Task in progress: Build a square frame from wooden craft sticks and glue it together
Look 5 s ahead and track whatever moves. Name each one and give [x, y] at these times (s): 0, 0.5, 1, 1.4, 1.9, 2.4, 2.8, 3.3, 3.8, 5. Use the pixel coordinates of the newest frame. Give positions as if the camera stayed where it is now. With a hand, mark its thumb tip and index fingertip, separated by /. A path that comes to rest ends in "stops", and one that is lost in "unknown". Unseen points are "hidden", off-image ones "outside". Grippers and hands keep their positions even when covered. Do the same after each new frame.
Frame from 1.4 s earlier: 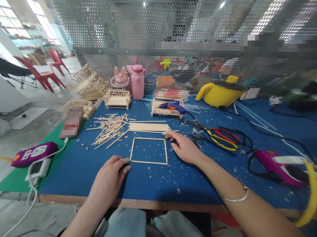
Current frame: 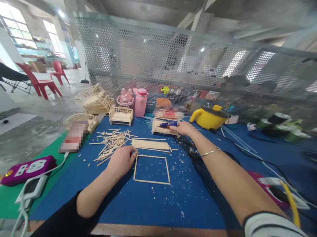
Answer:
blue hot glue gun: [171, 124] [172, 134] [158, 151] [154, 152] [153, 152] [153, 152] [157, 151] [166, 146] [189, 148] [185, 152]
left hand: [153, 156]/[153, 158] [155, 163]/[150, 169] [155, 164]/[151, 169] [155, 164]/[150, 170] [155, 164]/[150, 170] [155, 164]/[150, 169] [156, 164]/[150, 169] [157, 161]/[150, 167] [172, 159]/[171, 158] [174, 160]/[173, 162]
right hand: [186, 130]/[193, 133] [186, 143]/[184, 140] [174, 158]/[171, 155] [170, 158]/[168, 155] [170, 159]/[167, 154] [170, 159]/[168, 154] [173, 157]/[170, 154] [182, 153]/[181, 157] [206, 157]/[204, 162] [204, 161]/[200, 162]

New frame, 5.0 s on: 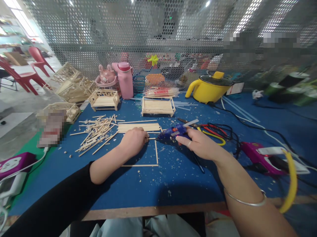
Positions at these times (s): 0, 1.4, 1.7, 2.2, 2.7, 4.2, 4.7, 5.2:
blue hot glue gun: [173, 132] [175, 131] [175, 130] [181, 159] [180, 161] [140, 156] [130, 160] [130, 161]
left hand: [163, 142]/[164, 144] [163, 142]/[164, 146] [162, 140]/[164, 143] [134, 173]/[138, 165] [136, 176]/[138, 168] [123, 174]/[127, 170] stops
right hand: [194, 140]/[191, 141] [194, 139]/[191, 138] [195, 138]/[193, 139] [206, 170]/[199, 164] [202, 172]/[200, 169] [165, 163]/[160, 158] [152, 164]/[152, 159] [151, 164]/[155, 162]

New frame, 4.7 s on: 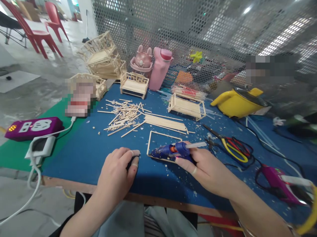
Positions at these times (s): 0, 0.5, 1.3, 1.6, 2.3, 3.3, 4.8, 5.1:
blue hot glue gun: [172, 151] [171, 152] [178, 150] [171, 152] [227, 145] [210, 109] stops
left hand: [153, 162]/[155, 158] [153, 161]/[155, 159] [153, 162]/[155, 159] [153, 162]/[155, 159] [158, 165]/[159, 152] [192, 172]/[200, 142] [161, 159]/[161, 157] [159, 161]/[162, 157]
right hand: [193, 161]/[187, 156] [192, 161]/[189, 159] [201, 161]/[195, 158] [191, 162]/[186, 157] [245, 159]/[233, 156] [212, 157]/[209, 155] [180, 163]/[176, 160] [179, 162]/[176, 163]

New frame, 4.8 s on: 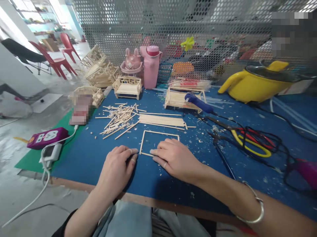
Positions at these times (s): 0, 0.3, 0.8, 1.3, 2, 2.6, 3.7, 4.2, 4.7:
left hand: [153, 159]/[155, 156] [151, 160]/[156, 156] [152, 161]/[157, 158] [153, 161]/[157, 158] [153, 161]/[157, 157] [155, 148]/[157, 136] [183, 142]/[199, 133] [182, 142]/[199, 133] [158, 132]/[162, 119]
right hand: [172, 161]/[169, 159] [171, 160]/[169, 162] [170, 159]/[167, 161] [171, 159]/[168, 162] [172, 159]/[168, 158] [204, 128]/[196, 124] [201, 167]/[208, 168] [200, 166]/[206, 167] [205, 146]/[201, 138]

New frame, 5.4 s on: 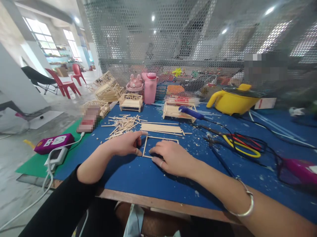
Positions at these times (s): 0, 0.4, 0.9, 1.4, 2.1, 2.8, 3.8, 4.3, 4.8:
left hand: [158, 158]/[165, 139] [158, 156]/[165, 139] [157, 156]/[165, 139] [158, 157]/[164, 147] [159, 157]/[162, 151] stops
right hand: [171, 163]/[167, 160] [171, 162]/[167, 162] [171, 163]/[167, 162] [171, 162]/[166, 163] [199, 143]/[194, 136] [198, 168]/[196, 146] stops

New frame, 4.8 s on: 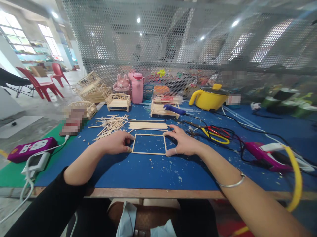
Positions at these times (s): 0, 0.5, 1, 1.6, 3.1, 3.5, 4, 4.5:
left hand: [147, 154]/[151, 147] [148, 154]/[151, 148] [143, 151]/[151, 143] [151, 130]/[155, 129] [167, 128]/[167, 122] [166, 126]/[168, 127] [149, 160]/[152, 130] [151, 158]/[156, 130]
right hand: [183, 160]/[180, 140] [188, 156]/[183, 129] [209, 120]/[210, 121] [194, 130]/[195, 125] [194, 135]/[185, 117] [184, 139]/[176, 115] [185, 158]/[182, 135] [183, 162]/[180, 138]

